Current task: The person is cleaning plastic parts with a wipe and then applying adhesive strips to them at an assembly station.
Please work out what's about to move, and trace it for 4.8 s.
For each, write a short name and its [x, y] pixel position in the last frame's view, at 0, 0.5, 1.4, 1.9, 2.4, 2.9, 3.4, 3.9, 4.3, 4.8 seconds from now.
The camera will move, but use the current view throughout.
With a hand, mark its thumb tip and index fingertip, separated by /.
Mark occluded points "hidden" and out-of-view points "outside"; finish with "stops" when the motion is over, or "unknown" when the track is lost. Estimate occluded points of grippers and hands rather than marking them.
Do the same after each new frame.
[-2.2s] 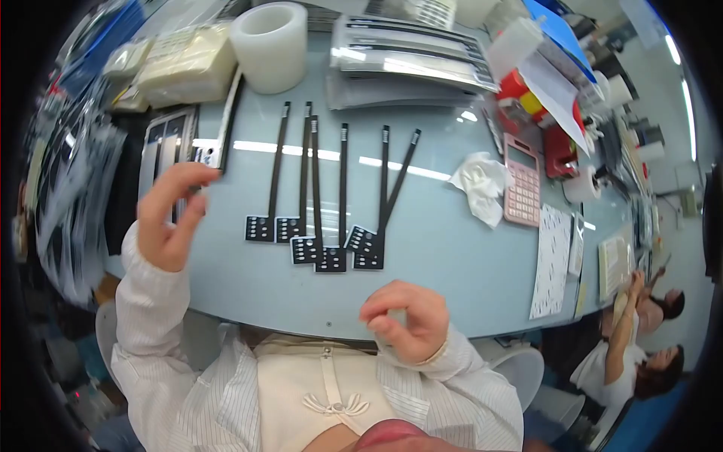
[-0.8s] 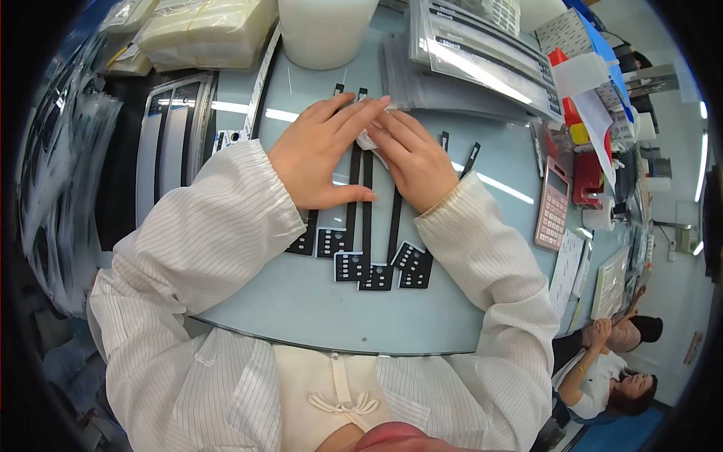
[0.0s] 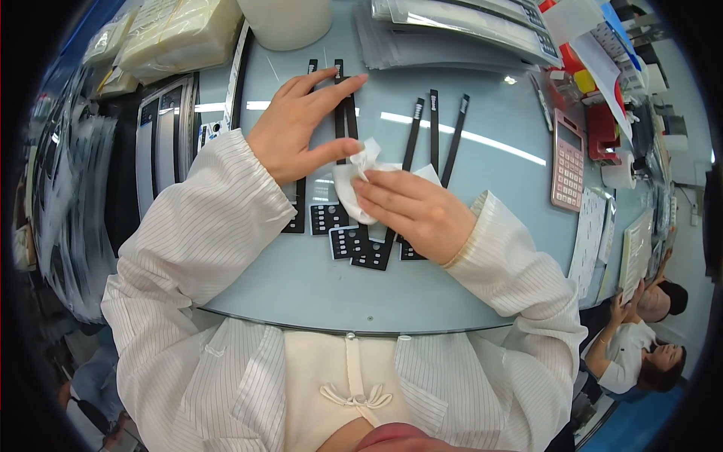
white cleaning wipe: [357, 184] [353, 262] [385, 232] [369, 254] [384, 341] [447, 112] [443, 127] [452, 141] [451, 125] [442, 122]
black L-shaped plastic part: [452, 156] [452, 156] [452, 156] [452, 156] [452, 156] [437, 181] [444, 195] [442, 206] [450, 201] [446, 213]
black L-shaped plastic part: [435, 147] [435, 147] [435, 147] [435, 147] [435, 147] [426, 177] [429, 191] [432, 198] stops
black L-shaped plastic part: [407, 164] [410, 183] [421, 175] [377, 214] [385, 218] stops
black L-shaped plastic part: [352, 130] [356, 179] [342, 176] [370, 83] stops
left hand: [357, 155]/[361, 79] [360, 161]/[367, 86] [340, 158]/[370, 93] [390, 181]/[432, 150] [426, 150]/[461, 122] [423, 119]/[456, 73] [423, 122]/[455, 88] [436, 166]/[462, 85] [434, 165]/[470, 85] [435, 167]/[472, 86]
right hand: [391, 217]/[368, 195] [382, 289]/[362, 273] [398, 258]/[380, 243] [370, 293]/[358, 283] [394, 334]/[377, 331] [458, 127]/[441, 99] [455, 145]/[434, 118] [456, 170]/[436, 143] [458, 144]/[435, 117] [465, 128]/[446, 107]

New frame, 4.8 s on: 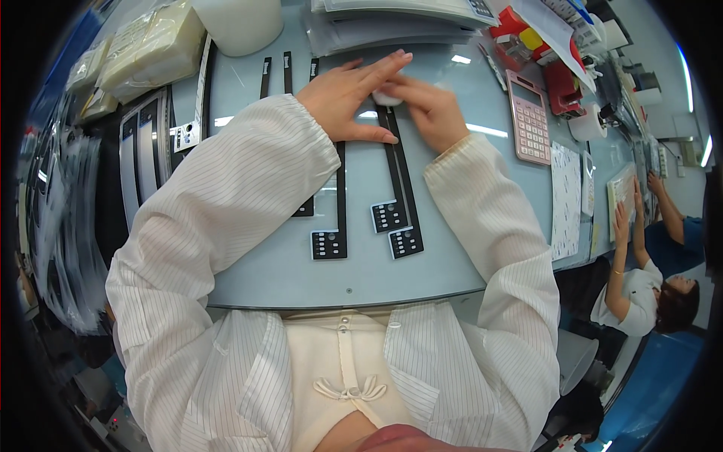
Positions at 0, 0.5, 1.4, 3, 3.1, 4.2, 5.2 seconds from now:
white cleaning wipe: [387, 96] [418, 104] [430, 172] [485, 107] stops
black L-shaped plastic part: [404, 179] [403, 171] [419, 157] [396, 166] [391, 151] [425, 151] [419, 158]
black L-shaped plastic part: [392, 165] [394, 161] [419, 199] [383, 156] stops
black L-shaped plastic part: [341, 186] [341, 186] [341, 186] [341, 186] [341, 186] [338, 145] [338, 150]
left hand: [388, 138]/[407, 57] [396, 141]/[404, 84] [411, 119]/[420, 83] [378, 93]/[399, 63] [375, 91]/[394, 61] [333, 238]/[347, 181] [335, 242]/[351, 187]
right hand: [412, 99]/[389, 81] [455, 116]/[433, 97] [449, 195]/[418, 179] [395, 203]/[402, 144] [391, 214]/[396, 154] [399, 239]/[408, 172] [399, 223]/[402, 199]

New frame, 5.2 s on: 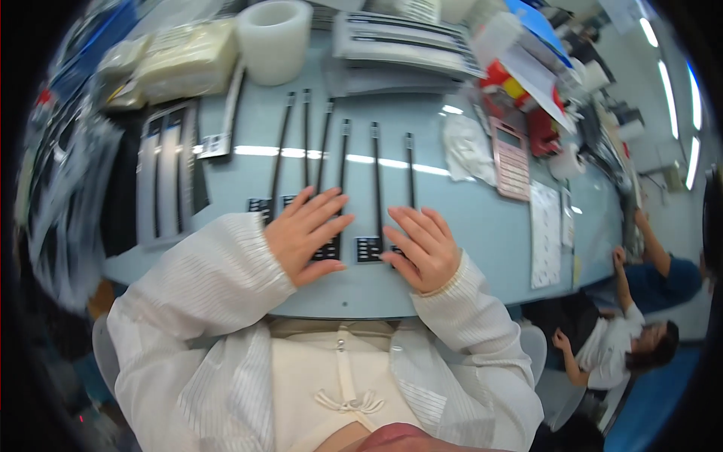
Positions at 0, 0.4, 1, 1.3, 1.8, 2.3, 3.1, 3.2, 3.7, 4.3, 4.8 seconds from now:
black L-shaped plastic part: [342, 181] [351, 142] stops
translucent 3M adhesive sheet: [544, 235] [544, 235] [544, 222] [544, 221] [554, 157] [343, 178] [340, 234] [342, 229] [348, 246] [349, 249] [347, 255]
white L-shaped 3M adhesive strip: hidden hidden hidden hidden hidden hidden [398, 233] [401, 224] [401, 253] [399, 269] [393, 278]
left hand: [333, 265]/[350, 215] [311, 244]/[325, 229] [305, 241]/[319, 234] [304, 240]/[317, 234] [322, 260]/[334, 209] [283, 231]/[301, 198] [327, 242]/[338, 210] [326, 239]/[335, 209] [322, 260]/[330, 231] [328, 260]/[337, 238] [323, 265]/[333, 239]
right hand: [391, 251]/[395, 228] [513, 217]/[528, 206] [533, 242]/[536, 241] [540, 242]/[541, 243] [518, 231]/[528, 224] [353, 306]/[374, 284] [383, 271]/[386, 245] [385, 270]/[386, 244] [433, 200]/[423, 203] [403, 217]/[394, 225] [432, 222]/[420, 242]

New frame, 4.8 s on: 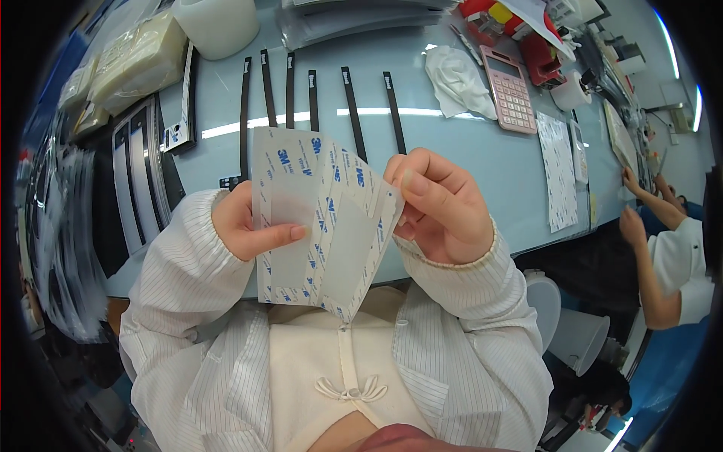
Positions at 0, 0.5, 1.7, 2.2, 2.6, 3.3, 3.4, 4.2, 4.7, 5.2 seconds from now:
translucent 3M adhesive sheet: [322, 220] [324, 232] [301, 224] [286, 208] [313, 208] stops
white L-shaped 3M adhesive strip: [381, 240] [387, 249] [350, 233] [337, 319] [337, 206] hidden hidden [336, 186] [347, 178] [360, 169]
left hand: [304, 234]/[314, 201] [295, 247]/[307, 204] [292, 188]/[294, 170] [274, 159]/[272, 149] [266, 142]/[252, 96] [312, 185]/[313, 172] [311, 186]/[307, 174] [314, 189]/[314, 176] [324, 190]/[326, 177] [336, 192]/[343, 148]
right hand: [414, 168]/[404, 195] [342, 193]/[326, 203] [370, 222]/[370, 218] [359, 361]/[351, 380] [337, 167]/[330, 159] [320, 166]/[320, 150] [320, 175]/[317, 141] [355, 194]/[358, 182] [360, 198]/[360, 182] [367, 185]/[372, 176]

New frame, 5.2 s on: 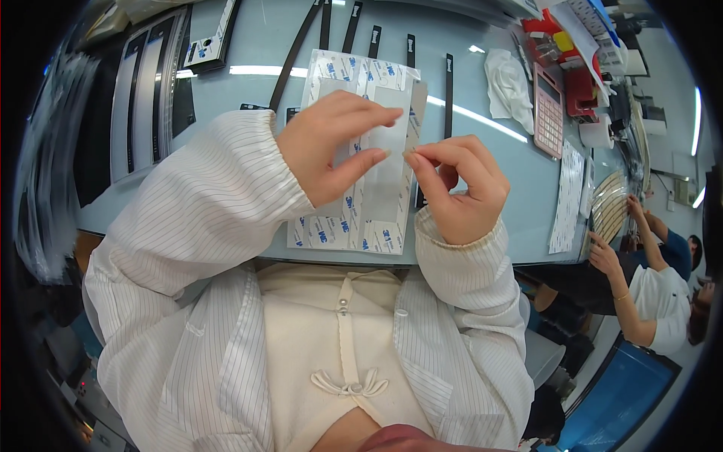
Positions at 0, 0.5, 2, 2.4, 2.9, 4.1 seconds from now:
translucent 3M adhesive sheet: [357, 155] [355, 150] [356, 148] [357, 152] [351, 138] [351, 138]
white L-shaped 3M adhesive strip: [411, 141] [465, 227] [421, 210] [456, 172] [476, 130] [457, 138]
left hand: [375, 159]/[397, 115] [384, 191]/[410, 150] [364, 240]/[405, 188] [362, 252]/[397, 192] [369, 266]/[388, 208] [375, 255]/[388, 232]
right hand: [414, 160]/[423, 152] [426, 210]/[444, 194] [417, 213]/[430, 175] [430, 223]/[487, 163] [463, 179]/[498, 115] [450, 180]/[491, 113]

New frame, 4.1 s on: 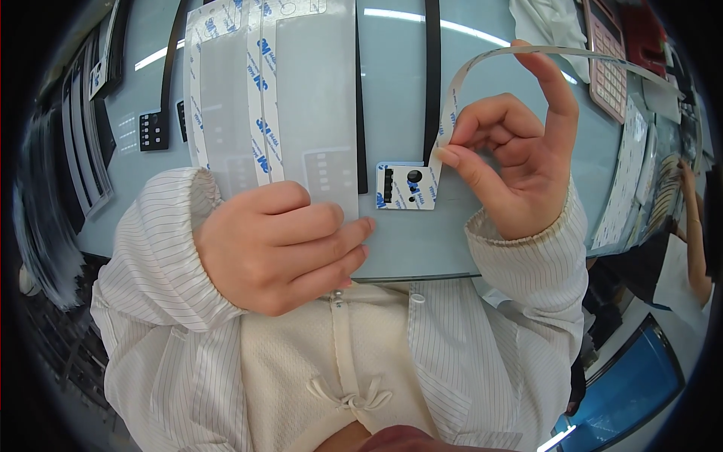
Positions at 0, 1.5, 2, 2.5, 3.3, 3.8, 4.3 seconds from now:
black L-shaped plastic part: [433, 96] [433, 96] [433, 96] [433, 96] [426, 70] [449, 132] [455, 121]
white L-shaped 3M adhesive strip: [456, 85] [451, 83] [449, 84] [446, 87] [437, 101] [457, 112] [452, 119]
left hand: [330, 267]/[344, 240] [329, 264]/[342, 239] [334, 263]/[356, 227] [329, 260]/[359, 221] [359, 262]/[409, 219] [358, 288]/[397, 243] [352, 295]/[396, 251]
right hand: [449, 154]/[516, 42] [449, 154]/[508, 44] [449, 152]/[503, 47] [442, 156]/[507, 52] [442, 166]/[478, 90] [457, 127]/[475, 76] [458, 117]/[478, 90]

